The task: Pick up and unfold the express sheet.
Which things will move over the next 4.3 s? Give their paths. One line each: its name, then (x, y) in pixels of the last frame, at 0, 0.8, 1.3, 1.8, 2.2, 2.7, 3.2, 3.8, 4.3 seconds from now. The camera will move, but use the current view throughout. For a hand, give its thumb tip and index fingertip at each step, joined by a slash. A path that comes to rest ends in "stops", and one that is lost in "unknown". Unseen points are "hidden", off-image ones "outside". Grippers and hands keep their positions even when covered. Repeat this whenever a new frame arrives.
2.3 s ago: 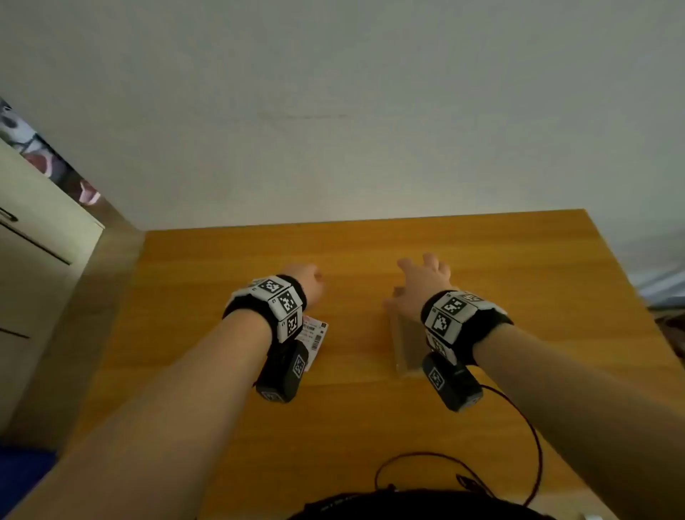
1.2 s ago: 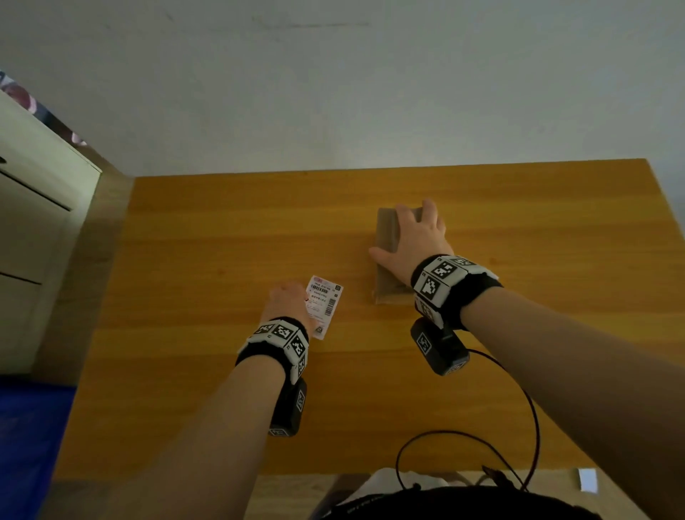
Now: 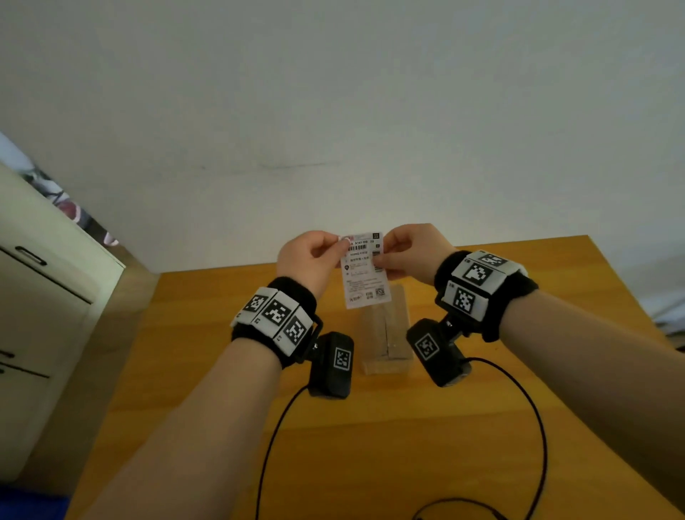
white printed express label: (364, 270) (392, 248) (396, 250) (388, 251) (379, 247) (395, 253) (395, 253) (402, 256) (396, 265)
left hand: (346, 235)/(349, 246) (357, 196)/(375, 209) (367, 213)/(378, 221) (364, 230)/(363, 222) (347, 230)/(345, 223) (405, 248)/(400, 239) (400, 250)/(403, 230) (405, 243)/(399, 245) (397, 245)/(398, 252)
right hand: (372, 258)/(379, 258) (367, 217)/(377, 213) (376, 218)/(377, 225) (403, 209)/(397, 214) (408, 255)/(405, 261) (404, 248)/(408, 235) (406, 242)/(420, 230) (405, 252)/(418, 233) (403, 259)/(414, 239)

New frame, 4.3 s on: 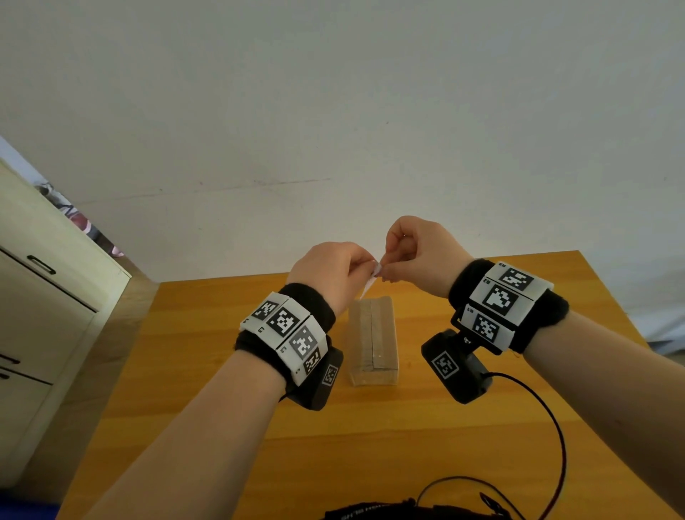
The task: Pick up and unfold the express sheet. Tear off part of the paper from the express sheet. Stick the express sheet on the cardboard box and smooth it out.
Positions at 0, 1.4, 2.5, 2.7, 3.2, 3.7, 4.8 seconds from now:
white printed express label: (371, 278) (344, 251) (302, 280) (327, 290) (376, 295) (387, 292) (377, 320)
blank white backing paper: hidden (356, 267) (426, 286) (431, 301) (445, 321) stops
left hand: (375, 258)/(378, 265) (342, 256)/(344, 262) (291, 266)/(291, 275) (318, 278)/(318, 286) (373, 290)/(370, 292) (387, 305)/(387, 295) (369, 331)/(368, 294)
right hand: (381, 272)/(389, 253) (356, 262)/(363, 272) (450, 287)/(450, 290) (440, 291)/(442, 298) (385, 275)/(388, 287) (396, 301)/(404, 287) (386, 338)/(381, 304)

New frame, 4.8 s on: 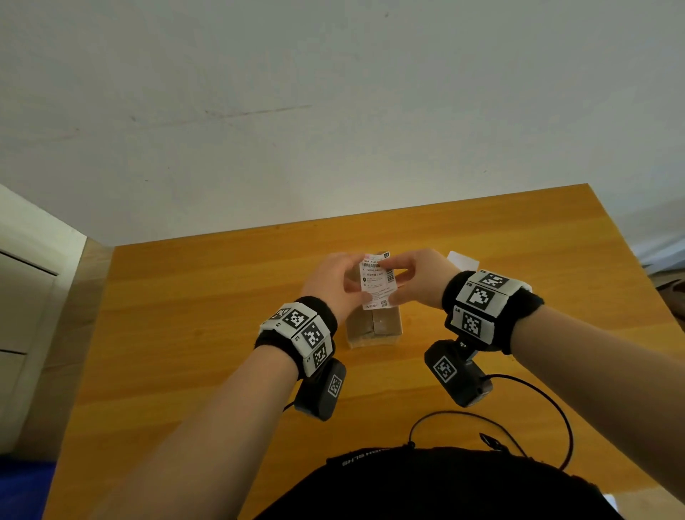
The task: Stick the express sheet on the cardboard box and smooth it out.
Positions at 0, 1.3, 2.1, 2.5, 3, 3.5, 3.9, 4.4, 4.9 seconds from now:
left hand: (369, 295)/(364, 251) (373, 322)/(355, 266) (375, 324)/(370, 282) (373, 323)/(367, 278) (374, 326)/(362, 267) (375, 326)/(364, 262) (374, 327)/(363, 262) (373, 327)/(362, 260) (375, 329)/(370, 260)
right hand: (389, 302)/(379, 262) (377, 303)/(373, 270) (381, 300)/(373, 271) (382, 304)/(376, 266) (382, 307)/(379, 267) (382, 311)/(382, 268) (387, 299)/(385, 262) (376, 301)/(364, 264) (375, 306)/(379, 257)

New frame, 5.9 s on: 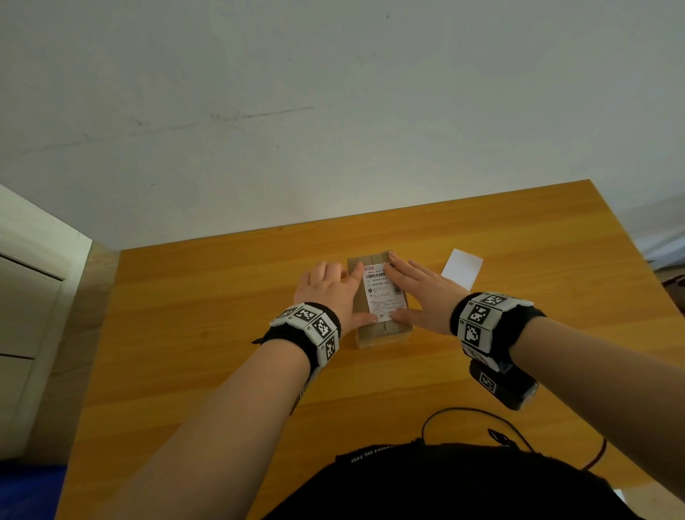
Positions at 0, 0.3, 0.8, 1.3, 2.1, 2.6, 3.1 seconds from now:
left hand: (378, 315)/(361, 259) (377, 318)/(361, 259) (375, 318)/(358, 261) (376, 336)/(384, 296) (383, 318)/(359, 262) (383, 315)/(370, 268) (375, 354)/(375, 308)
right hand: (388, 314)/(384, 262) (379, 310)/(382, 261) (401, 308)/(382, 266) (401, 305)/(384, 265) (395, 310)/(386, 269) (400, 317)/(383, 281) (397, 315)/(385, 277)

